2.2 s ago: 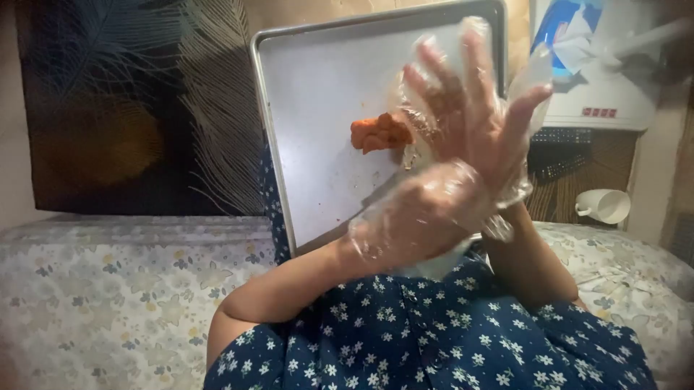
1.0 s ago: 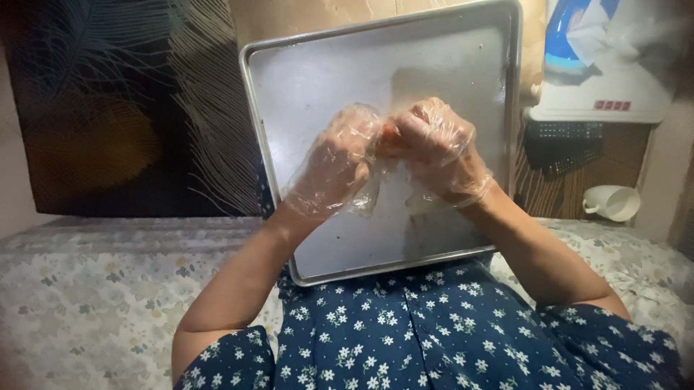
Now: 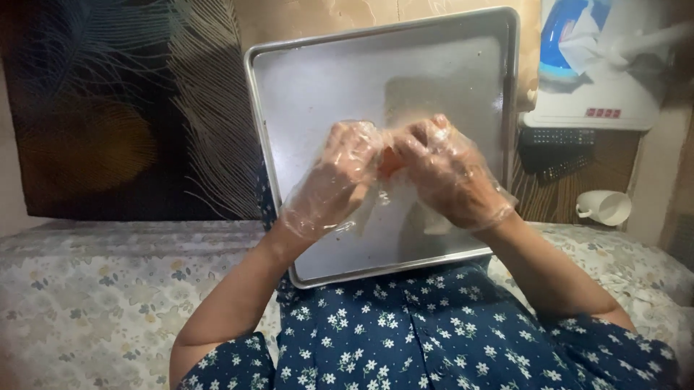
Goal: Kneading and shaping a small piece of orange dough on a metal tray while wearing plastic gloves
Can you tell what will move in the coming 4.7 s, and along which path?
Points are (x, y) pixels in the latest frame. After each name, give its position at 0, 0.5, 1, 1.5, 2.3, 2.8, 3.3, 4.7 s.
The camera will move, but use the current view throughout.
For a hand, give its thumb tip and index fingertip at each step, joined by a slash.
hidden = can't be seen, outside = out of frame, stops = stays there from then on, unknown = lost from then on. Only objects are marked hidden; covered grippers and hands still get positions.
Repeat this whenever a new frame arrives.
small piece of orange dough: (390, 158) (384, 143) (395, 159) (393, 144) (361, 150) (379, 154) (389, 156) (390, 151)
left hand: (378, 173)/(380, 162) (363, 149)/(364, 143) (371, 159)/(374, 153) (381, 146)/(376, 139) (329, 158)/(350, 138) (369, 188)/(365, 143) (374, 172)/(364, 158) (387, 162)/(382, 148)
right hand: (402, 159)/(397, 155) (384, 150)/(394, 134) (409, 159)/(404, 155) (403, 164)/(404, 135) (360, 154)/(352, 154) (399, 149)/(403, 153) (415, 171)/(400, 155) (397, 159)/(395, 160)

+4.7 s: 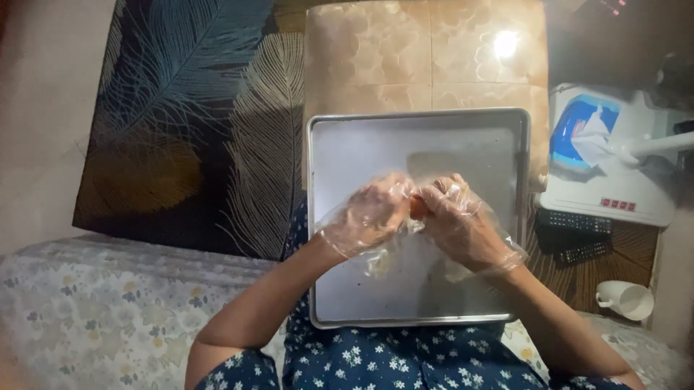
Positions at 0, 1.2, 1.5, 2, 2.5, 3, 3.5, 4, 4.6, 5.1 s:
small piece of orange dough: (418, 205) (412, 196) (422, 203) (414, 208) (416, 207) (416, 212) (425, 219) (420, 209) (424, 205) (418, 202)
left hand: (412, 216)/(408, 204) (404, 206)/(404, 199) (399, 225)/(396, 202) (391, 209)/(398, 199) (400, 214)/(406, 209) (415, 212)/(410, 204) (399, 232)/(405, 208) (402, 220)/(408, 208) (400, 211)/(395, 194) (407, 215)/(410, 209)
right hand: (421, 214)/(420, 215) (424, 199)/(411, 194) (453, 219)/(443, 188) (421, 212)/(418, 208) (428, 212)/(419, 202) (429, 226)/(419, 203) (431, 239)/(424, 214) (423, 220)/(423, 201) (440, 214)/(443, 211) (440, 223)/(444, 231)

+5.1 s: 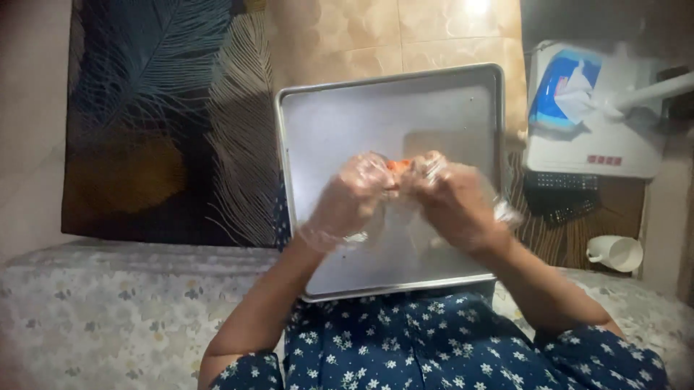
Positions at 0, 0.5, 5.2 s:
small piece of orange dough: (399, 171) (375, 193) (406, 164)
left hand: (389, 185)/(391, 179) (339, 150)/(337, 155) (331, 141)/(325, 137)
right hand: (422, 190)/(427, 198) (375, 217)/(373, 186) (411, 191)/(414, 155)

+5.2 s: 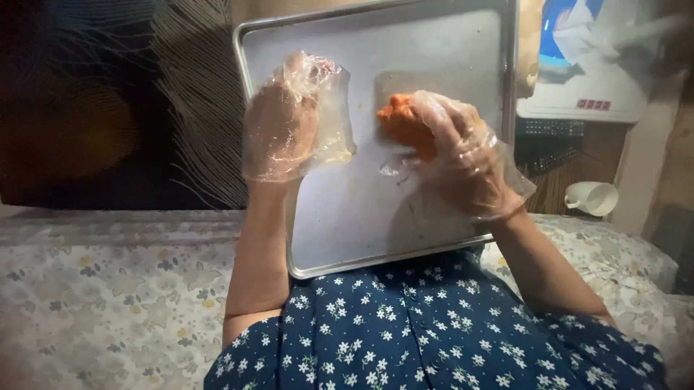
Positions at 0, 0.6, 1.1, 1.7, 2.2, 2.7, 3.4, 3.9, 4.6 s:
small piece of orange dough: (403, 119) (404, 134) (404, 131) (406, 145) (395, 129) (393, 135) stops
left hand: (308, 89)/(300, 84) (313, 94)/(304, 78) (384, 153)/(389, 111) (370, 150)/(371, 123) (372, 150)/(372, 131) (429, 190)/(430, 161) (485, 183)/(490, 169) (323, 146)/(330, 133) (318, 121)/(316, 132)
right hand: (407, 150)/(413, 107) (409, 151)/(405, 109) (412, 155)/(419, 110) (424, 161)/(423, 102) (407, 139)/(403, 137) (522, 60)/(487, 23) (462, 77)/(490, 5) (391, 128)/(400, 125) (377, 186)/(358, 135)

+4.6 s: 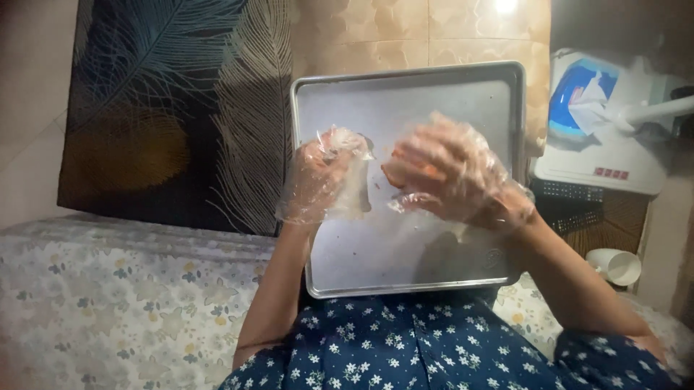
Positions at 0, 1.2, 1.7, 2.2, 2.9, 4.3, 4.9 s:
small piece of orange dough: (410, 171) (401, 176) (398, 187) (419, 176) (410, 173) (405, 168) (392, 183)
left hand: (349, 153)/(346, 163) (344, 155)/(353, 148) (357, 157)/(355, 162) (342, 156)/(353, 152) (343, 152)/(359, 143) (354, 156)/(361, 145) (361, 157)/(350, 149)
right hand: (395, 211)/(383, 166) (397, 206)/(394, 171) (435, 148)/(414, 162) (423, 191)/(416, 187) (423, 147)/(445, 162) (396, 206)/(391, 205) (408, 153)/(373, 174)

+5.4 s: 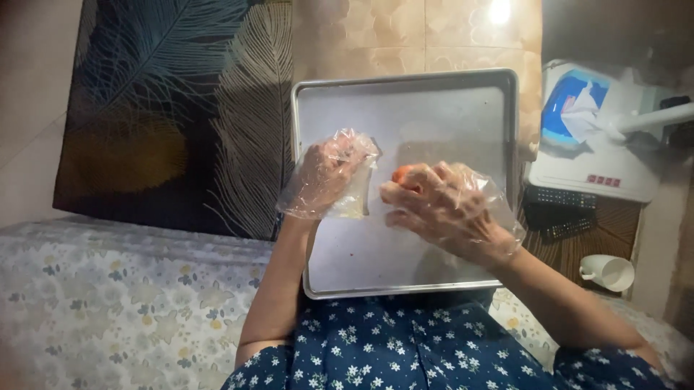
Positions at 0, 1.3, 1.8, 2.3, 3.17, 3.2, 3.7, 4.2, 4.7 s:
small piece of orange dough: (407, 179) hidden (406, 173) (403, 175) (396, 180) (398, 184) (393, 180) (411, 169) hidden
left hand: (374, 149)/(356, 164) (368, 149)/(354, 165) (369, 147)/(358, 160) (368, 147)/(359, 161) (369, 148)/(359, 159) (370, 149)/(360, 159) (368, 150)/(360, 159) (411, 199)/(418, 146) (448, 178)/(449, 169)
right hand: (388, 218)/(387, 196) (379, 207)/(386, 191) (386, 190)/(407, 194) (375, 213)/(381, 192) (382, 214)/(400, 188) (383, 215)/(400, 190) (373, 193)/(385, 189) (425, 173)/(403, 147) (468, 133)/(470, 108)

